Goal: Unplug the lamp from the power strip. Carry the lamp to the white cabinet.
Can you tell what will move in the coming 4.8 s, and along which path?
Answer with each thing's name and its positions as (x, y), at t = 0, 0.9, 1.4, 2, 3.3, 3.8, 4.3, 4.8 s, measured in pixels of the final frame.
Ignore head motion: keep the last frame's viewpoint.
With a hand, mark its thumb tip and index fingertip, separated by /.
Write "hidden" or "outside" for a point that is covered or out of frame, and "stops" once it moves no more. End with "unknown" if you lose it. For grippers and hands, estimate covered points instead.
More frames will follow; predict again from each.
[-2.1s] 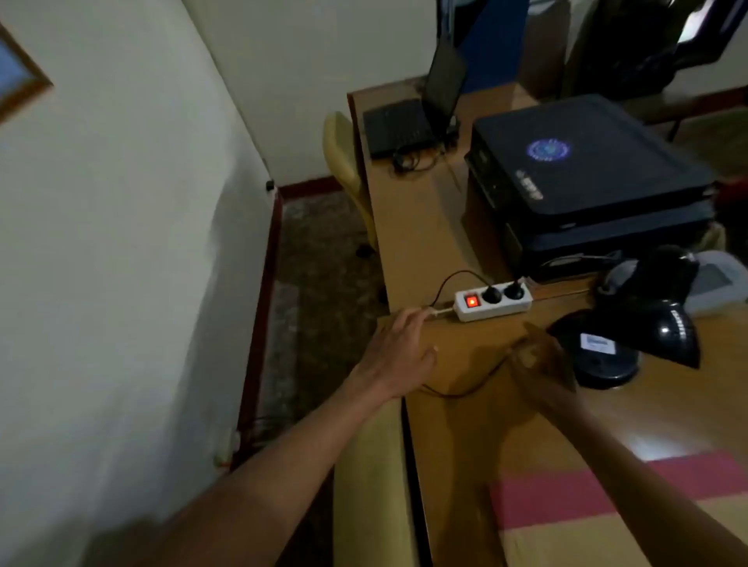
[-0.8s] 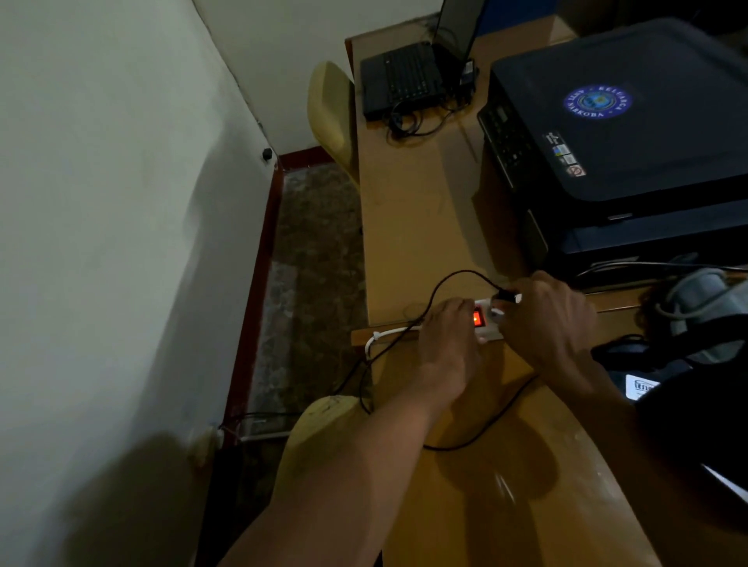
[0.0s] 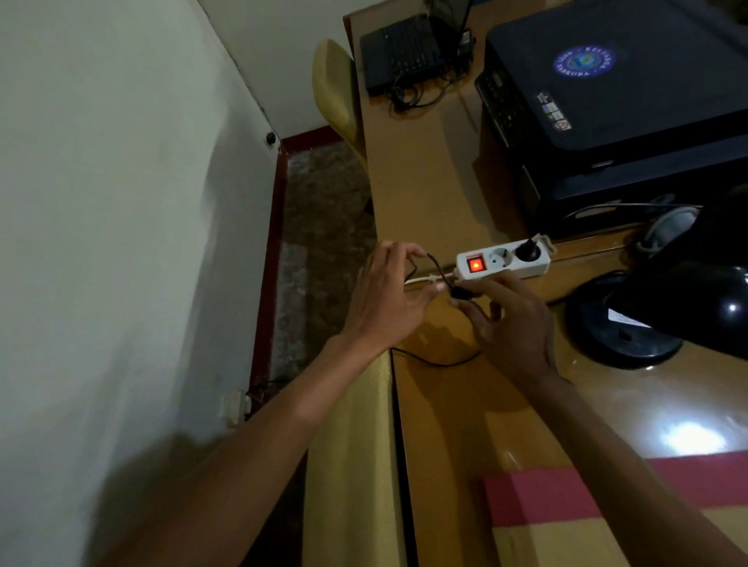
black desk lamp: (672, 292) (672, 292) (671, 285) (604, 274) (70, 93) outside hidden hidden
black two-pin plug with cord: (463, 291) (489, 332) (516, 342) (503, 352) outside outside hidden hidden
left hand: (443, 287)/(423, 255) (489, 327)/(477, 327) (513, 337)/(498, 332) (497, 345)/(490, 339) outside outside outside unknown
right hand: (455, 304)/(462, 284) (585, 358)/(601, 352) (593, 355)/(648, 300) (552, 345)/(633, 298) (171, 350)/(270, 205) outside outside unknown

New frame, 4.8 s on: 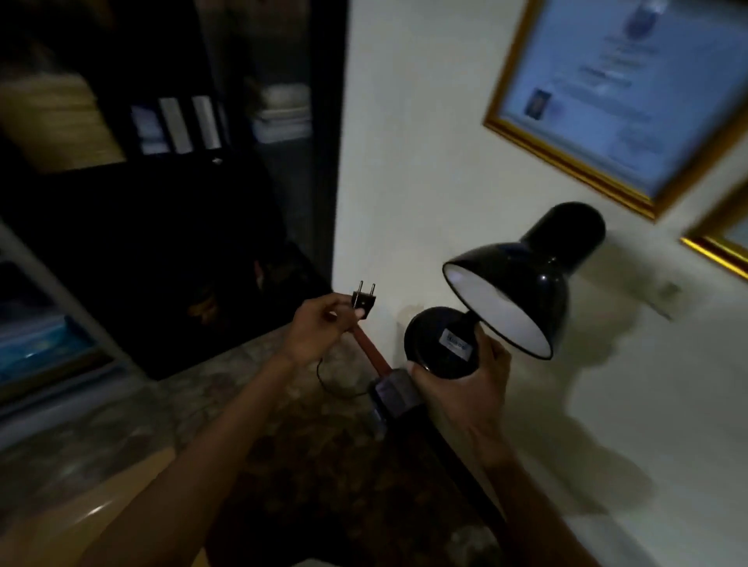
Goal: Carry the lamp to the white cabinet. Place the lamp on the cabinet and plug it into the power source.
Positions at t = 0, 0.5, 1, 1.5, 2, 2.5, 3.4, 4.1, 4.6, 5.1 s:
black desk lamp: (508, 292) (256, 164) (36, 147) outside outside outside hidden hidden hidden hidden
black two-pin plug with cord: (362, 303) (165, 239) outside outside outside hidden hidden hidden hidden hidden
left hand: (358, 316)/(355, 316) (167, 253)/(163, 241) outside outside outside unknown
right hand: (412, 367)/(473, 324) (234, 263)/(268, 214) (77, 250)/(87, 209) outside outside outside unknown

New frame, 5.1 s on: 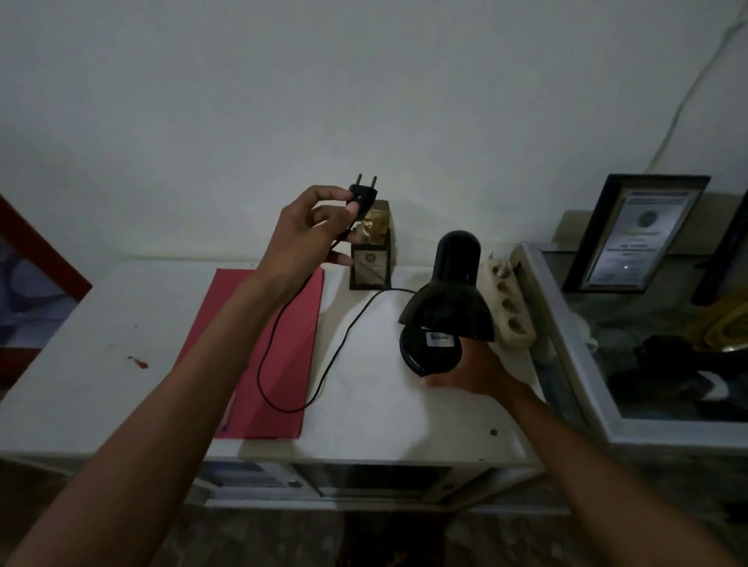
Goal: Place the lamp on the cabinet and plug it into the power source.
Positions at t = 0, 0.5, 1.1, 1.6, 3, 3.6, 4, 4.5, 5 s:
black two-pin plug with cord: (362, 198) (510, 64) outside (345, 131) (356, 111) (372, 144) (389, 145) (449, 152) (492, 213)
left hand: (354, 207)/(352, 200) (494, 90)/(475, 73) (388, 29)/(371, 12) (336, 149)/(322, 133) (360, 129)/(339, 122) (369, 158)/(347, 149) (387, 166)/(365, 153) (443, 171)/(428, 152) (483, 218)/(487, 198)
right hand: (419, 380)/(433, 325) (465, 170)/(455, 155) (488, 172)/(487, 189) (510, 200)/(504, 193) (477, 247)/(476, 249) (459, 259)/(456, 260) (456, 260)/(456, 258) (472, 256)/(461, 252) (513, 242)/(512, 233)

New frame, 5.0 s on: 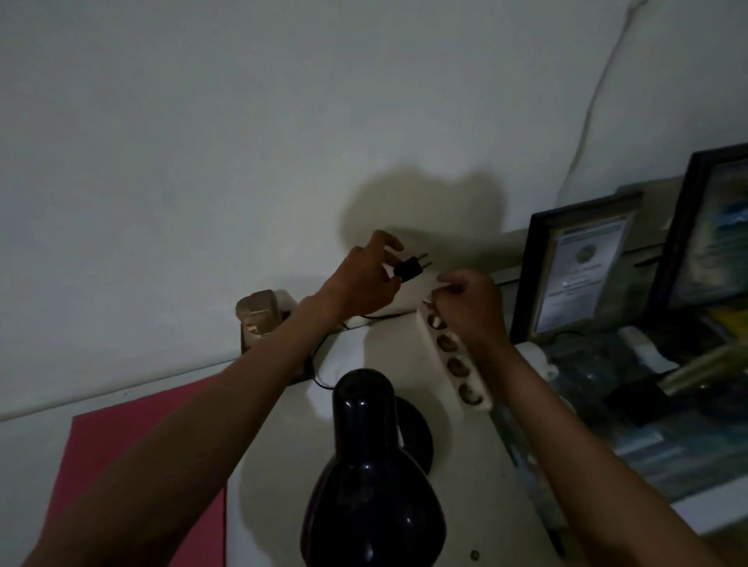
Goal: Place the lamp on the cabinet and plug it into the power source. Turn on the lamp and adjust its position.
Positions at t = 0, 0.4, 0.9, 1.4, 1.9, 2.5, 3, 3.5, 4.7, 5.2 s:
black two-pin plug with cord: (409, 269) (450, 295) (452, 314) (450, 325) (451, 334) (453, 337) stops
left hand: (399, 277)/(398, 251) (448, 307)/(441, 263) (398, 277)/(403, 277) (414, 305)/(423, 284) (391, 347)/(399, 324) (431, 341)/(440, 330) (420, 332)/(446, 325) (416, 335)/(434, 324) (444, 360)/(418, 333) (381, 378)/(389, 366)
right hand: (442, 294)/(439, 282) (439, 308)/(442, 303) (441, 325)/(454, 331) (452, 331)/(455, 336) (448, 341)/(451, 334) (459, 344)/(453, 351) (454, 340)/(454, 345) (461, 351)/(456, 340) (447, 341)/(459, 344) (458, 379)/(452, 372)

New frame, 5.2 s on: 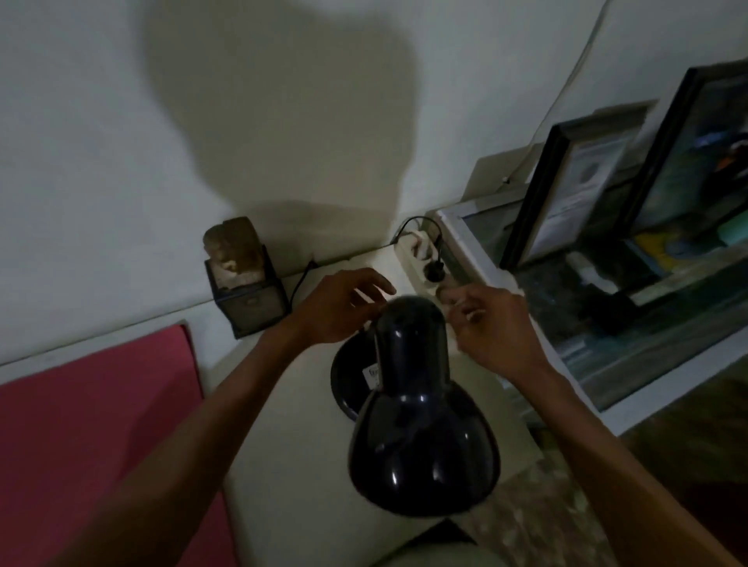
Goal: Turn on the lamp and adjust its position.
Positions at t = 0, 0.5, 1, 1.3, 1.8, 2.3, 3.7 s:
black desk lamp: (418, 421) (384, 373) (381, 363) (381, 320) (375, 271) (360, 274) (350, 282)
left hand: (374, 314)/(381, 302) (364, 414)/(348, 386) (397, 430)/(341, 386) (393, 390)/(351, 349) (371, 347)/(342, 297) (379, 350)/(337, 308) (338, 427)/(309, 390)
right hand: (457, 308)/(449, 301) (396, 421)/(394, 358) (400, 423)/(401, 366) (399, 381)/(390, 342) (393, 341)/(392, 307) (387, 345)/(376, 312) (393, 348)/(367, 319)

